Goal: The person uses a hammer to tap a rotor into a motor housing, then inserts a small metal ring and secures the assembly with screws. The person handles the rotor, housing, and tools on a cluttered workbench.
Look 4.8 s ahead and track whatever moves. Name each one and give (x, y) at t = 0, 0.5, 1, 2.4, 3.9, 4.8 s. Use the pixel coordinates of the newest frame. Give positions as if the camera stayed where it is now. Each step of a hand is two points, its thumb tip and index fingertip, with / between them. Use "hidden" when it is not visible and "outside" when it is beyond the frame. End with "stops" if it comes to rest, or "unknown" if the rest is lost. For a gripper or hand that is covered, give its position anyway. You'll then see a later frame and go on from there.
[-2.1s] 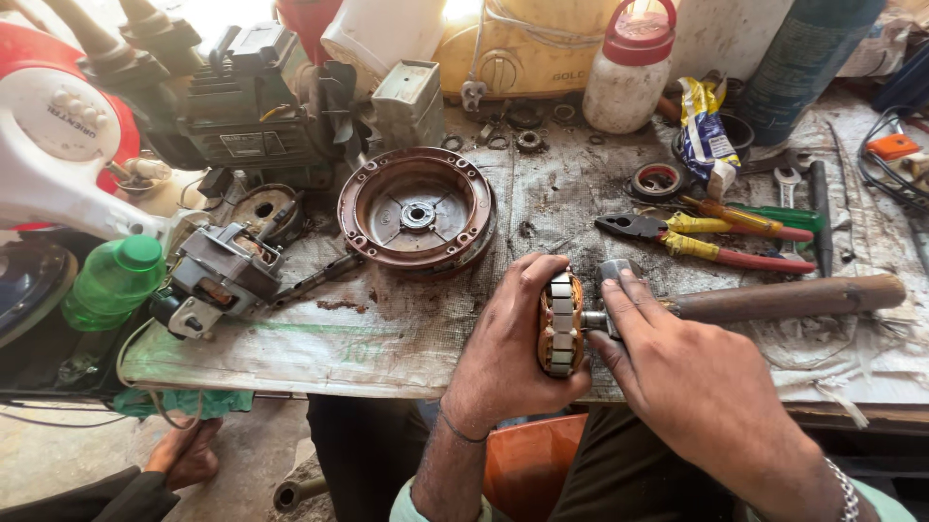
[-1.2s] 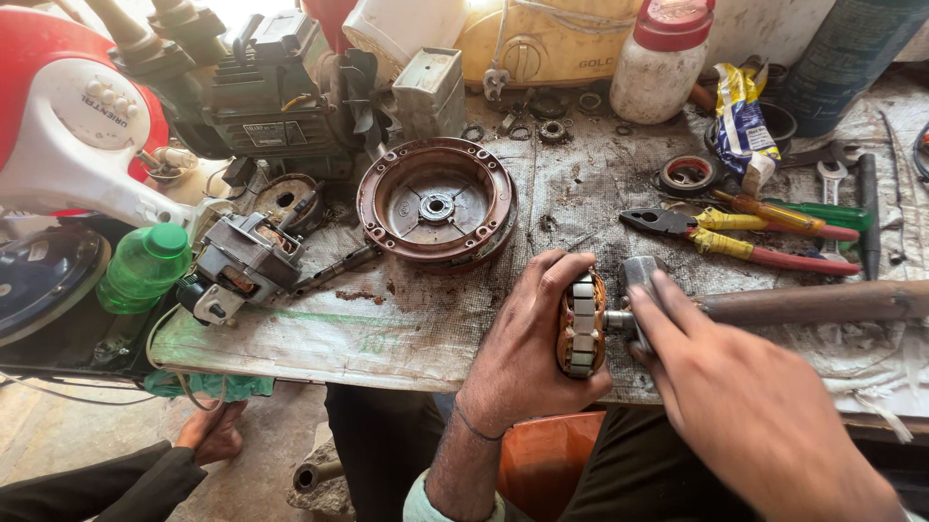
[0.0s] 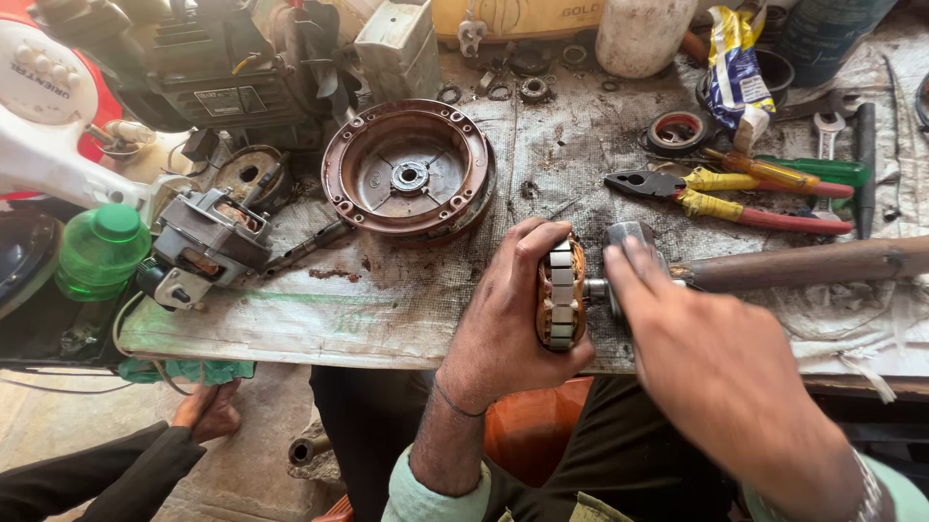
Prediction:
right hand: (657, 326)/(630, 254) (651, 336)/(620, 257) (661, 342)/(629, 262) (661, 342)/(628, 257) (652, 336)/(621, 259) (642, 342)/(609, 260)

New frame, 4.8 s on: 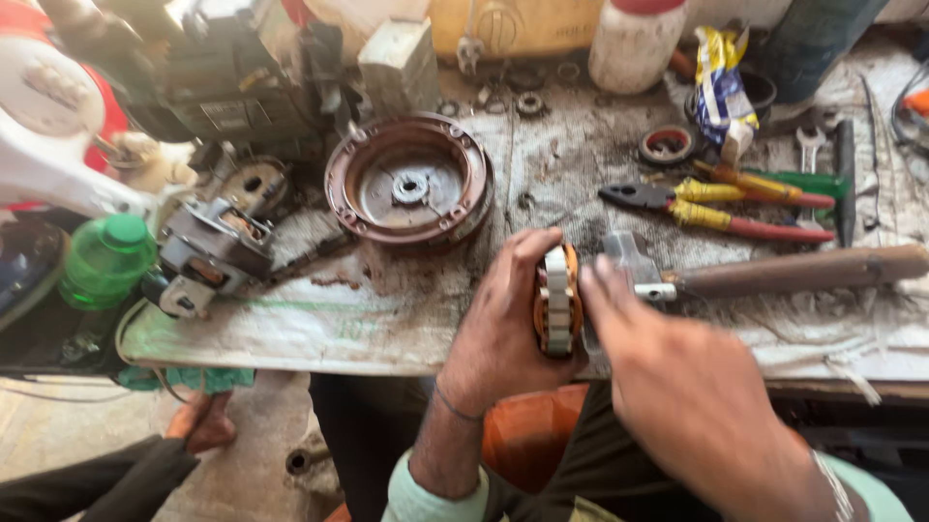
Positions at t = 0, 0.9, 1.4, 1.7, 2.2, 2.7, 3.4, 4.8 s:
dark piece of sandpaper: hidden (593, 299) hidden hidden hidden (601, 325) (657, 296) (633, 187)
left hand: (580, 350)/(556, 229) (581, 352)/(559, 231) (589, 349)/(563, 228) (588, 351)/(560, 230) (593, 347)/(564, 225) (592, 345)/(565, 223) (586, 355)/(576, 210) (583, 334)/(554, 229)
right hand: (636, 349)/(604, 269) (638, 332)/(608, 269) (644, 316)/(609, 260) (675, 348)/(645, 280) (665, 323)/(644, 267) (666, 336)/(628, 261) (694, 325)/(666, 255) (675, 208)/(665, 123)

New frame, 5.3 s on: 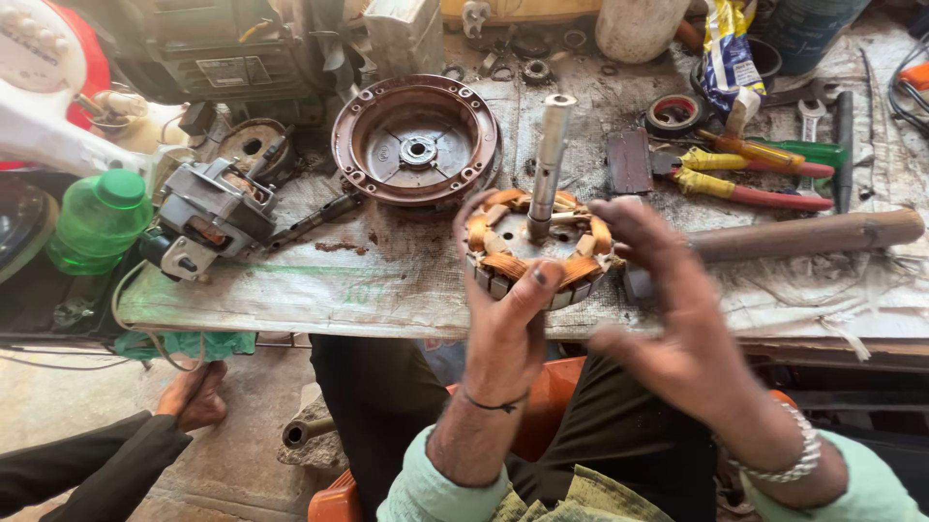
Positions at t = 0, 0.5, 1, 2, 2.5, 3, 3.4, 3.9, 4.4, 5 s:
copper-wound rotor with shaft: (539, 244) (588, 248) (645, 244) (638, 265) (650, 275) (657, 261) (656, 260) (670, 255) (666, 292) (631, 260)
reddish-brown motor housing cover: (415, 139) (415, 139) (415, 139) (416, 134) (495, 106) (570, 133) (597, 147) (640, 168) (652, 236) (615, 227)
left hand: (546, 267)/(495, 191) (517, 288)/(577, 207) (552, 290)/(600, 200) (414, 192)/(379, 176) (479, 208)/(441, 183) (501, 219)/(476, 191) (514, 226)/(495, 196) (532, 246)/(529, 216) (632, 350)/(583, 202) (635, 311)/(605, 219)
right hand: (592, 341)/(626, 204) (580, 312)/(680, 187) (591, 320)/(747, 200) (577, 309)/(691, 228) (578, 307)/(691, 257) (587, 291)/(707, 232) (583, 288)/(706, 232) (595, 287)/(719, 232) (599, 324)/(755, 313) (586, 299)/(734, 261)

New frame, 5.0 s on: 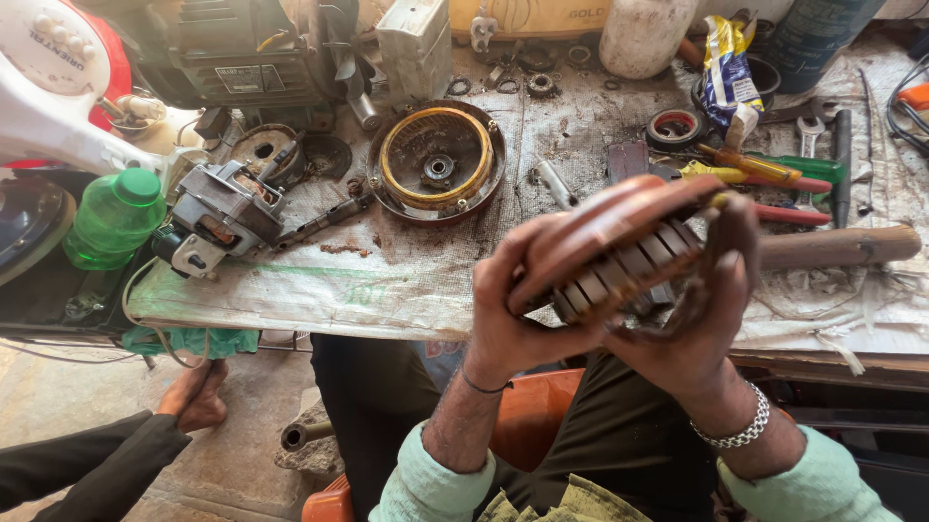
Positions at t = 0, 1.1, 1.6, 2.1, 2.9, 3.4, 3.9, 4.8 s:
copper-wound rotor with shaft: (630, 270) (556, 211) (459, 209) (484, 227) (252, 409) (266, 434) (268, 464) (316, 422)
reddish-brown motor housing cover: (613, 235) (556, 215) (480, 220) (499, 247) (243, 419) (266, 428) (260, 463) (295, 429)
hammer with wooden handle: (784, 249) (784, 249) (784, 249) (747, 279) (193, 500) (131, 480) (77, 489) (208, 442)
left hand: (633, 320)/(605, 229) (526, 237)/(524, 186) (425, 245)/(441, 202) (446, 254)/(447, 200) (198, 456)/(226, 408) (238, 455)/(265, 412) (239, 487)/(260, 445) (283, 426)/(305, 411)
right hand: (586, 309)/(730, 271) (646, 180)/(612, 120) (872, 195)/(919, 158) (713, 267)/(721, 208) (590, 342)/(593, 312) (417, 332)/(435, 343) (371, 347)/(399, 356) (360, 385)/(363, 355)

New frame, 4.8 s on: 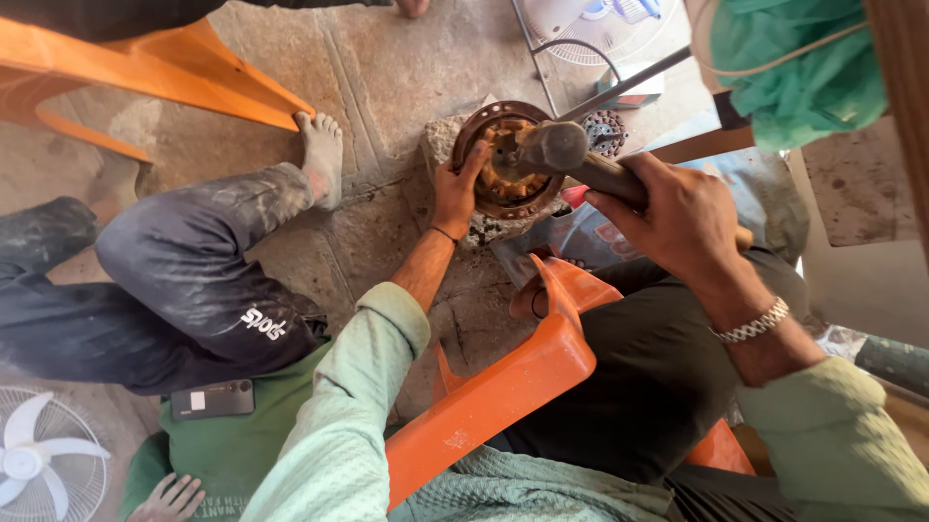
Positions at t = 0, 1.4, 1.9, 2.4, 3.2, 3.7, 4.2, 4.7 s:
copper-wound rotor with shaft: (505, 160) (518, 160) (506, 156) (505, 156) (500, 153) (479, 127) (431, 75) outside
reddish-brown motor housing cover: (508, 158) (520, 158) (517, 158) (514, 156) (500, 155) (479, 132) (453, 75) outside
hammer with wooden handle: (598, 171) (583, 167) (586, 171) (562, 172) (812, 432) outside outside hidden
left hand: (492, 131)/(503, 133) (540, 191)/(500, 112) (536, 191)/(499, 109) (534, 183)/(498, 102) (502, 138)/(468, 114) (478, 104)/(479, 87) (409, 54)/(454, 2) outside
right hand: (590, 202)/(622, 181) (585, 186)/(608, 132) (567, 195)/(585, 138) (552, 195)/(560, 146) (643, 361)/(689, 284) outside outside outside

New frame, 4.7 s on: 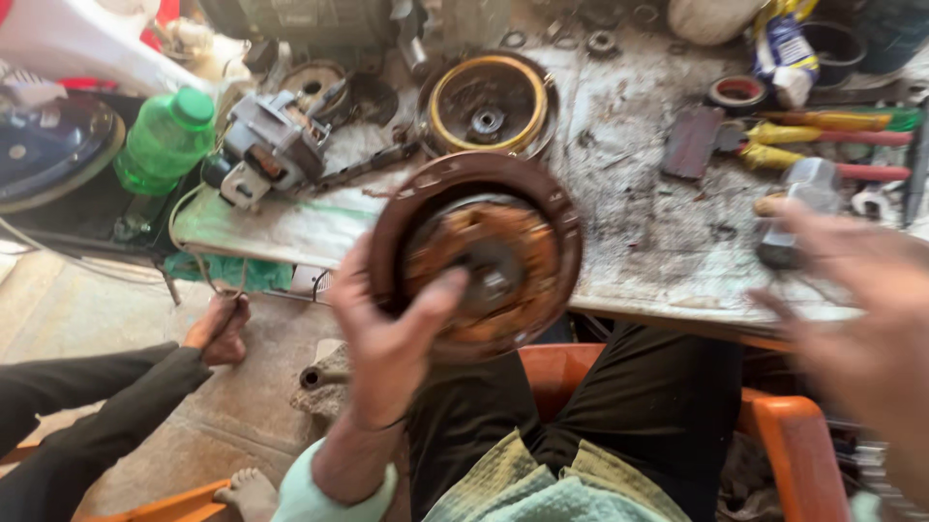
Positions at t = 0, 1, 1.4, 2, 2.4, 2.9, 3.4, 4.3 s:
copper-wound rotor with shaft: (479, 270) (607, 206) (548, 229) (534, 224) (494, 234) (473, 239) (485, 247) (477, 232)
reddish-brown motor housing cover: (476, 255) (568, 198) (505, 224) (499, 224) (469, 244) (451, 247) (457, 254) (451, 238)
motor housing half with yellow ring: (488, 110) (488, 110) (488, 110) (488, 110) (488, 110) (514, 121) (640, 204) (640, 204)
left hand: (451, 281)/(410, 219) (518, 193)/(563, 153) (491, 306)/(530, 173) (467, 317)/(518, 187) (412, 274)/(479, 169) (415, 246)/(467, 175) (444, 231)/(485, 173) (429, 232)/(472, 164)
right hand: (735, 296)/(775, 194) (583, 283)/(650, 122) (596, 291)/(599, 133) (574, 206)/(552, 178) (578, 190)/(577, 134) (557, 173)/(535, 142) (704, 289)/(692, 234) (741, 229)/(757, 198)

